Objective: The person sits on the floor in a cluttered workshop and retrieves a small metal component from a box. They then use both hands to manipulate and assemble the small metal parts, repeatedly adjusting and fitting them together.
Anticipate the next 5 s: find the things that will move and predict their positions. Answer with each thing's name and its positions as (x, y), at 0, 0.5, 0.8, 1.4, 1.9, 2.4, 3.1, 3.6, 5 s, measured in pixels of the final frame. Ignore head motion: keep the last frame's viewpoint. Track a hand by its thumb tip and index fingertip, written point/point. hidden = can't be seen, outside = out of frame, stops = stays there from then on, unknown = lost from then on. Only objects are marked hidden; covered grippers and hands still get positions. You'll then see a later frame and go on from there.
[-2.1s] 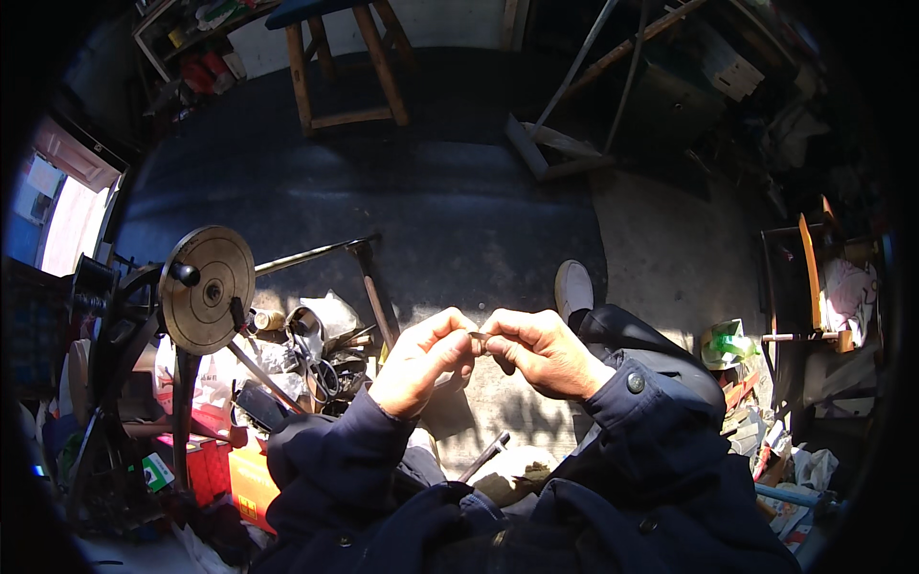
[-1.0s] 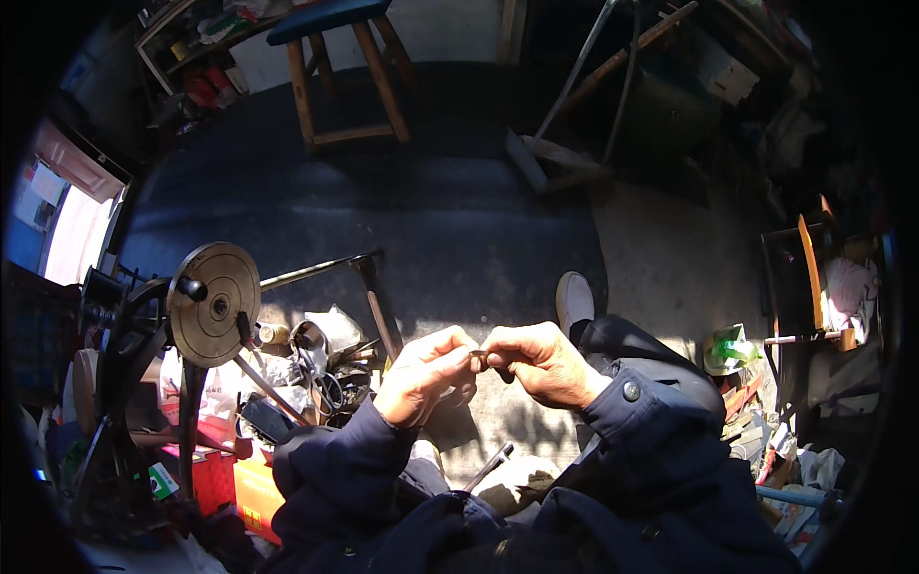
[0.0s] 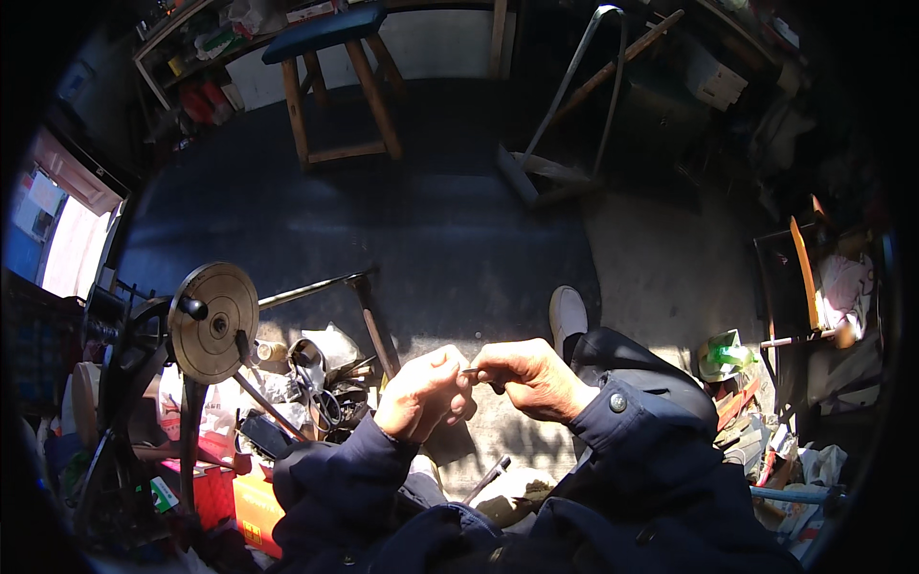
left hand: (450, 360)/(461, 381) (452, 358)/(462, 368) (452, 364)/(461, 375) (458, 362)/(468, 361) (454, 372)/(463, 373) (454, 369)/(463, 374) (453, 362)/(466, 366) (456, 369)/(466, 376) (459, 370)/(470, 375)
right hand: (510, 376)/(475, 372) (479, 372)/(471, 378) (482, 377)/(475, 382) (480, 368)/(472, 371) (509, 378)/(473, 378) (515, 378)/(472, 374) (489, 373)/(474, 372) (509, 375)/(475, 376) (511, 375)/(479, 378)

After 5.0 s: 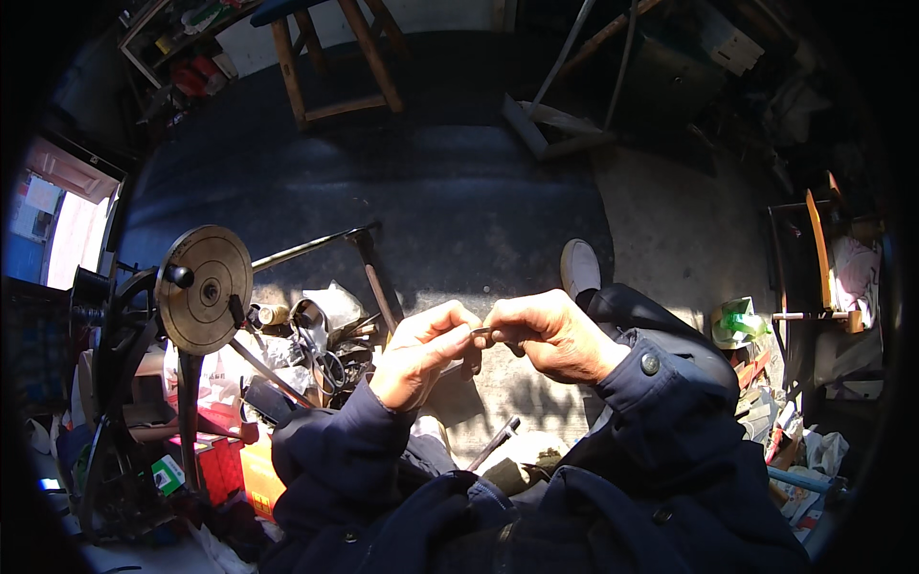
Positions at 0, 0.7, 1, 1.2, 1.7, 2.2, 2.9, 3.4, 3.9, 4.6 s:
left hand: (466, 327)/(478, 333) (461, 327)/(477, 341) (466, 323)/(479, 334) (469, 328)/(478, 332) (469, 337)/(477, 342) (475, 340)/(481, 342) (475, 349)/(486, 351) (476, 343)/(486, 349) (474, 345)/(485, 352) (472, 334)/(485, 348)
right hand: (522, 333)/(488, 336) (515, 332)/(488, 332) (496, 335)/(489, 335) (495, 333)/(489, 336) (521, 333)/(489, 335) (508, 342)/(499, 338) (507, 347)/(496, 347) (502, 344)/(494, 341) (503, 347)/(495, 344) (521, 338)/(497, 340)

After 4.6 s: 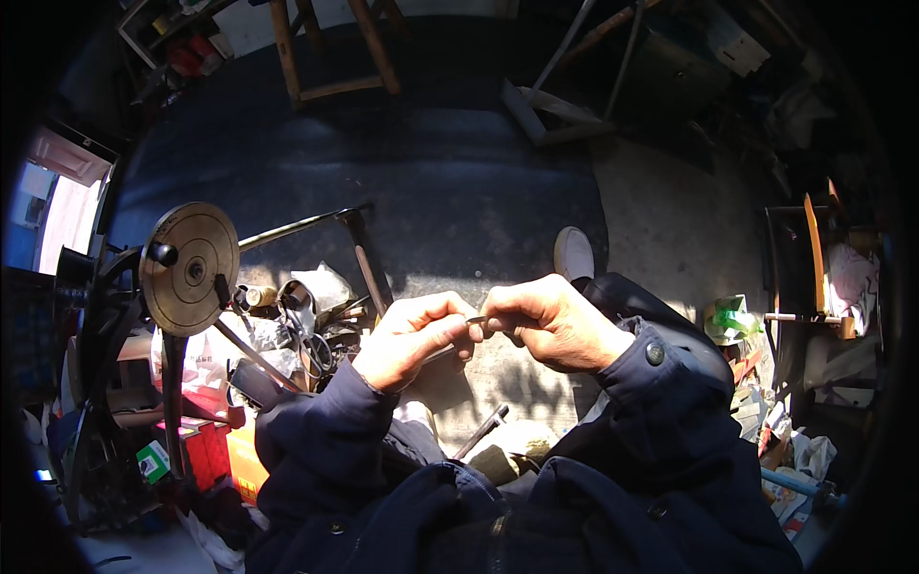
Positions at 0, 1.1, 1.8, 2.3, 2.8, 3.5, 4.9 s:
small metal part: (477, 324) (476, 310) (476, 316) (479, 319) (478, 308) (471, 340) (473, 294)
left hand: (464, 317)/(477, 333) (454, 308)/(474, 318) (464, 313)/(479, 327) (461, 313)/(474, 327) (460, 309)/(475, 320) (450, 302)/(468, 326) (404, 274)/(423, 287)
right hand: (515, 323)/(490, 325) (504, 314)/(492, 317) (509, 316)/(489, 315) (501, 326)/(485, 314) (508, 313)/(494, 310) (499, 341)/(472, 329) (483, 303)/(475, 315)

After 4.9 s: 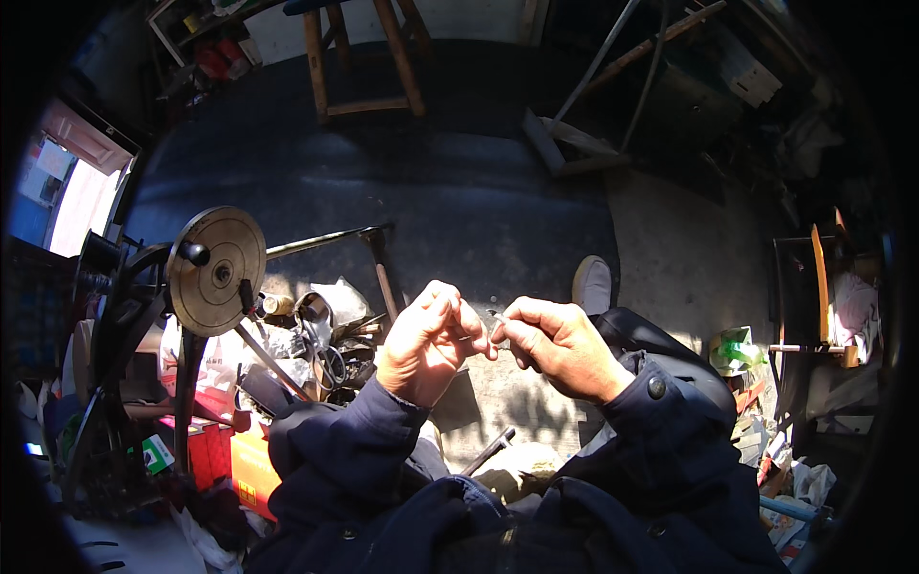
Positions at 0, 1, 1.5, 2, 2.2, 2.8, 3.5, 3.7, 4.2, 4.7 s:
small metal part: (495, 317) (450, 383) (442, 374) (444, 366) stops
left hand: (433, 295)/(450, 308) (416, 391)/(419, 376) (422, 383)/(423, 367) (429, 376)/(429, 362) (436, 373)/(436, 356) (429, 377)/(432, 360) (435, 376)/(436, 360) stops
right hand: (505, 326)/(496, 338) (462, 403)/(449, 388) (455, 394)/(441, 380) (452, 389)/(443, 389) (456, 382)/(445, 380) (454, 384)/(445, 381) (457, 386)/(444, 371) (459, 388)/(445, 370) (461, 389)/(445, 372) (460, 393)/(445, 378)

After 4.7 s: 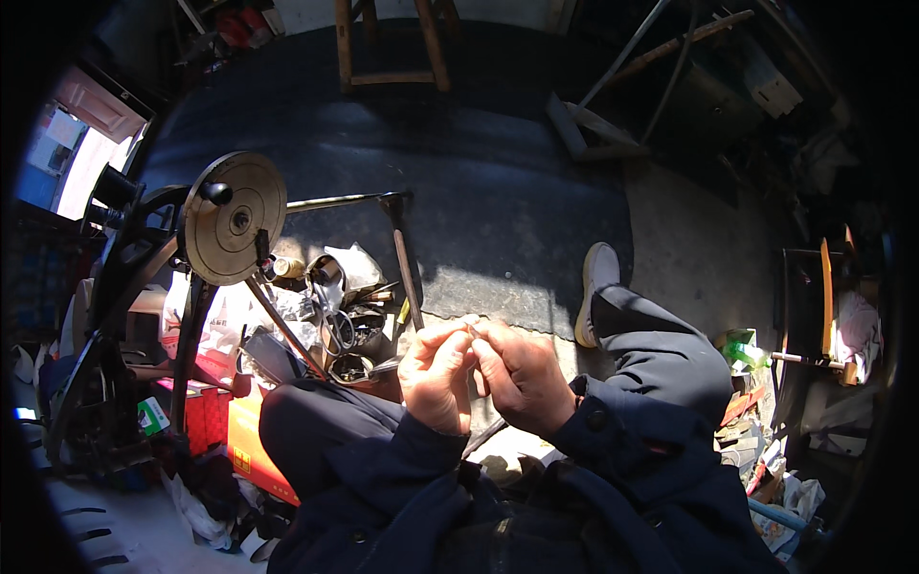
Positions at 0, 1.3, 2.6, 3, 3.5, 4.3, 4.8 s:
left hand: (457, 341)/(457, 325) (465, 338)/(467, 326) (464, 347)/(460, 334) (455, 348)/(454, 333) (425, 355)/(436, 342) (441, 344)/(443, 336) (447, 346)/(454, 327)
right hand: (480, 354)/(465, 338) (486, 353)/(472, 330) (489, 350)/(475, 349) (489, 353)/(482, 353) (493, 353)/(474, 352) (482, 354)/(466, 339) (482, 352)/(463, 339)

